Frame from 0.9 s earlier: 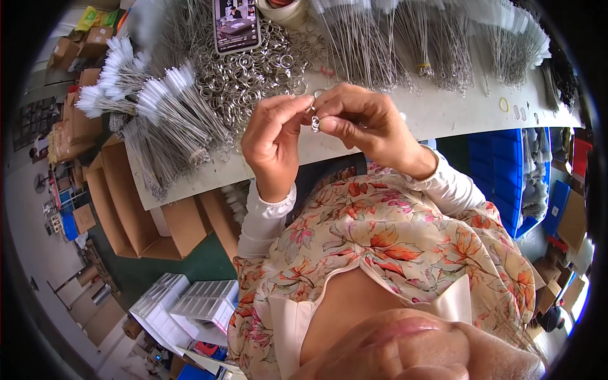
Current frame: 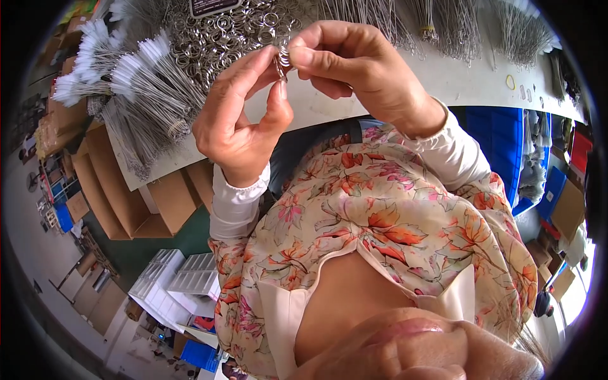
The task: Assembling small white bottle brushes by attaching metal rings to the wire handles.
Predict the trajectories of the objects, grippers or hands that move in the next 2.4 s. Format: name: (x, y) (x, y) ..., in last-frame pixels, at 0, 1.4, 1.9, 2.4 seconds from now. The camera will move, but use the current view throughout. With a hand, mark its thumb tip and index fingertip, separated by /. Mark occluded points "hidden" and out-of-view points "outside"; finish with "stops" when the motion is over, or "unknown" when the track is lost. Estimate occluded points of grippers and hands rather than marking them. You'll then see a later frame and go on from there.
metal ring: (279, 67) (266, 73) (280, 80) (305, 89)
small bunch of white bottle brushes: (337, 74) (321, 86) (339, 87) (375, 94)
left hand: (277, 79)/(263, 51) (263, 82)/(256, 55) (272, 85)/(275, 62) (179, 91)/(176, 82)
right hand: (295, 56)/(287, 65) (289, 79)/(281, 77) (295, 78)/(287, 72) (324, 93)/(313, 89)

